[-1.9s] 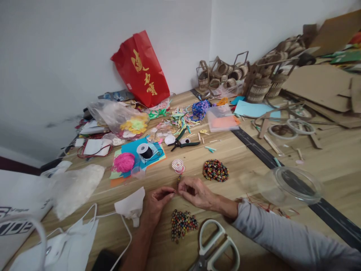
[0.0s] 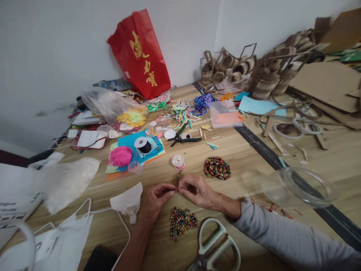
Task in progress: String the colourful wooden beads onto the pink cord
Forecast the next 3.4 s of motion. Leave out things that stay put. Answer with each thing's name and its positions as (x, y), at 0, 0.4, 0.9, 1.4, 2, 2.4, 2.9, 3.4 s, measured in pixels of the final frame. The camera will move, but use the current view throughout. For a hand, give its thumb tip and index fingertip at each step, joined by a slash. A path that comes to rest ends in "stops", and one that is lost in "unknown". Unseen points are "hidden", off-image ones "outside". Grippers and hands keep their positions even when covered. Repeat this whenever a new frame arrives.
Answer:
left hand: (174, 192)/(175, 190) (174, 193)/(175, 189) (176, 193)/(175, 191) (176, 194)/(175, 194) (176, 193)/(174, 195) (173, 190)/(171, 194) (175, 194)/(173, 197) (166, 196)/(166, 198)
right hand: (180, 190)/(181, 193) (180, 191)/(180, 193) (178, 193)/(179, 195) (177, 196)/(178, 194) (176, 197)/(178, 195) (182, 197)/(179, 196) (177, 201)/(181, 195) (178, 193)/(181, 197)

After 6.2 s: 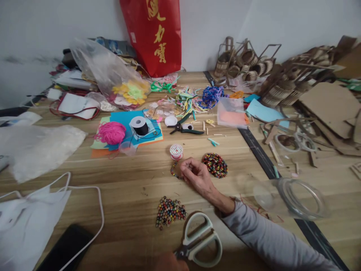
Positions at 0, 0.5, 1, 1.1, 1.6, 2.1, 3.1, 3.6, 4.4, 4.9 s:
white paper tissue: hidden hidden hidden (116, 207) (107, 199) (105, 195) stops
small wooden bead: hidden hidden hidden hidden hidden hidden (171, 190) (171, 170) stops
right hand: (180, 167)/(181, 171) (180, 167)/(181, 172) (180, 167)/(182, 172) (180, 168)/(181, 172) (180, 167)/(181, 171) (180, 168)/(181, 172) (180, 167)/(181, 171) (173, 177)/(174, 181) stops

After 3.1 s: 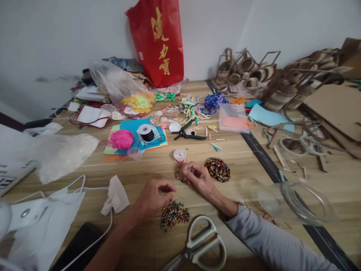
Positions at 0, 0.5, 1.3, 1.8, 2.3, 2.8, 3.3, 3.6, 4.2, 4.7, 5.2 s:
small wooden bead: (175, 193) (175, 173) (176, 176) (176, 176) (177, 177) (177, 180) (177, 178) hidden hidden hidden hidden
small dark wooden bead: hidden (162, 191) (162, 191) (162, 191) (162, 191) (162, 191) hidden hidden hidden (169, 186) (176, 179)
left hand: (173, 193)/(174, 194) (175, 174)/(174, 173) (174, 177)/(175, 175) (175, 177)/(175, 175) (176, 179)/(176, 178) (177, 181)/(175, 181) (176, 180)/(176, 183) (176, 179)/(176, 181) (163, 192)/(164, 191) (166, 188)/(168, 191) (176, 181)/(174, 179)
right hand: (183, 171)/(184, 175) (177, 179)/(178, 184) (177, 182)/(179, 185) (177, 182)/(179, 186) (177, 182)/(179, 186) (176, 182)/(179, 185) (180, 176)/(180, 174) (177, 182)/(177, 182) (184, 169)/(185, 173) (185, 169)/(186, 173) (178, 178)/(179, 181)

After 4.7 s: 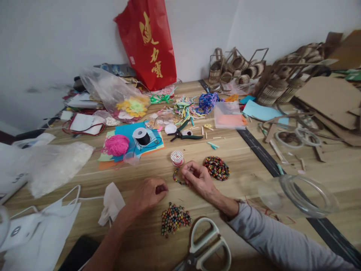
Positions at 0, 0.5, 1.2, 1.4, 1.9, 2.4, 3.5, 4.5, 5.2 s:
small dark wooden bead: (168, 190) (174, 181) (174, 183) (173, 183) (174, 183) (174, 183) (174, 185) hidden hidden
left hand: (164, 192)/(167, 194) (174, 184)/(172, 182) (174, 186)/(171, 184) (173, 186)/(171, 184) (174, 186)/(171, 184) (174, 185)/(173, 184) (175, 186)/(172, 187) (174, 186)/(172, 188) (186, 211)/(186, 211)
right hand: (182, 170)/(184, 174) (176, 180)/(177, 184) (176, 182)/(177, 185) (176, 182)/(177, 186) (176, 183)/(177, 187) (175, 185)/(175, 188) (172, 191)/(175, 186) (175, 186)/(175, 187) (177, 178)/(180, 180)

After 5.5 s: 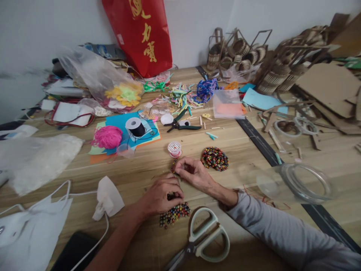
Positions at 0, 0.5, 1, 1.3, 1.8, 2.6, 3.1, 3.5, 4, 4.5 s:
small wooden bead: (183, 199) (172, 175) (170, 173) (170, 173) (171, 174) (172, 176) (172, 177) hidden hidden hidden
left hand: (184, 199)/(185, 202) (173, 179)/(173, 178) (170, 176)/(169, 173) (170, 176)/(170, 173) (170, 177)/(171, 175) (171, 178)/(172, 177) (172, 178)/(170, 180) (171, 178)/(170, 180) (177, 187)/(174, 188) (180, 201)/(178, 200)
right hand: (175, 171)/(178, 173) (174, 171)/(177, 173) (172, 177)/(174, 178) (172, 177)/(174, 179) (172, 178)/(173, 179) (171, 180)/(174, 178) (170, 181)/(173, 178) (170, 183)/(173, 179) (175, 170)/(177, 173) (177, 167)/(180, 170)

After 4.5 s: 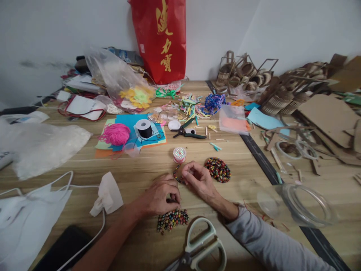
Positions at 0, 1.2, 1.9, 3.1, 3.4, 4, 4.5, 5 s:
small wooden bead: (179, 204) (173, 177) stops
left hand: (179, 207)/(178, 206) (172, 179)/(172, 177) (171, 178)/(173, 176) (173, 180)/(175, 180) (172, 179)/(173, 178) stops
right hand: (183, 172)/(184, 175) (176, 182)/(177, 185) stops

